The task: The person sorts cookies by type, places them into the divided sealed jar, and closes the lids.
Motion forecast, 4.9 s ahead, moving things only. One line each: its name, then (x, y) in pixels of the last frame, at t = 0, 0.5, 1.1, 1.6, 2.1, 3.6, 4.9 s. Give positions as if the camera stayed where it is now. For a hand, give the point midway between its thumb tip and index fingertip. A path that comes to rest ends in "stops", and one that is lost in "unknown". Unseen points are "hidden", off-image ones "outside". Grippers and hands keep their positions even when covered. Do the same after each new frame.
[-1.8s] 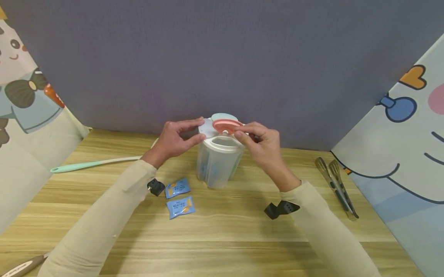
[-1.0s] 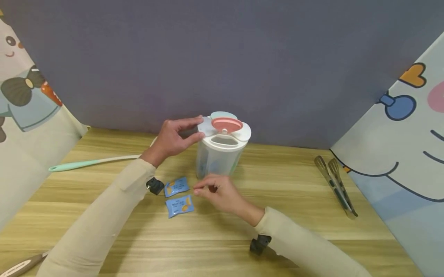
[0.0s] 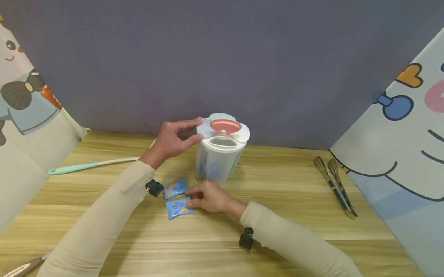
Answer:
blue cookie packet: (179, 208) (182, 212) (192, 214) (201, 208) (220, 189) (241, 136) (232, 137)
right hand: (186, 202) (189, 208) (199, 210) (210, 201) (232, 183) (255, 129) (242, 126)

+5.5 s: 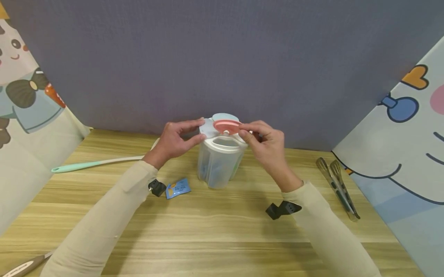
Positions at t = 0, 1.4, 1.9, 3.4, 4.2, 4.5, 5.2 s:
blue cookie packet: (178, 189) (178, 189) (178, 188) (193, 206) (209, 194) (218, 182) (227, 184)
pink jar lid flap: (228, 126) (226, 140) stops
right hand: (241, 132) (189, 193) (189, 197) (201, 205) (218, 191) (228, 177) (230, 177)

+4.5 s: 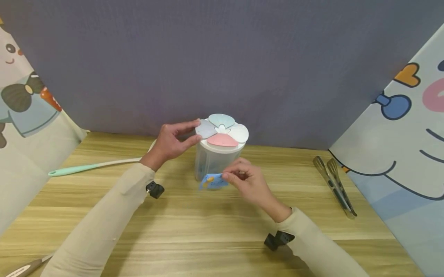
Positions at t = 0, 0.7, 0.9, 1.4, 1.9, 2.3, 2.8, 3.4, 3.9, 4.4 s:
blue cookie packet: (214, 182) (224, 184) (212, 208) (210, 217) stops
pink jar lid flap: (223, 140) (223, 140) (223, 140) (223, 140) (223, 140) (222, 140) (225, 128) (225, 126) (225, 127) (224, 123)
right hand: (225, 177) (226, 177) (216, 195) (213, 199) (241, 151) (240, 144) (242, 132) (241, 130) (241, 131) (240, 127)

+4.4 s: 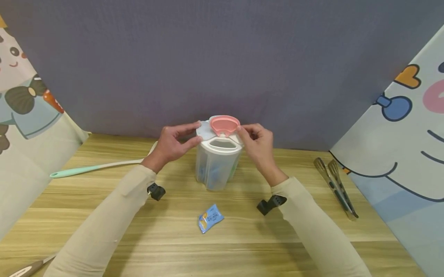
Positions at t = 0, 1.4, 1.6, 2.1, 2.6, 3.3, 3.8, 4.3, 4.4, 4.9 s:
blue cookie packet: (210, 219) (210, 219) (210, 219) (210, 219) (210, 219) (210, 219) (210, 218) (210, 211) (211, 210) (223, 181)
right hand: (240, 128) (244, 140) (240, 155) (217, 196) (212, 206) (214, 212) (217, 211) (218, 208) (220, 205) (234, 175)

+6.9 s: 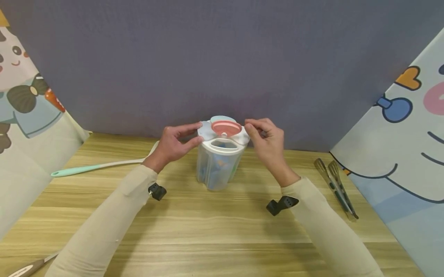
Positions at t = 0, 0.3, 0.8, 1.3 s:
pink jar lid flap: (226, 128) (227, 127) (225, 136) (224, 141)
right hand: (247, 124) (242, 126) (242, 139) (239, 146)

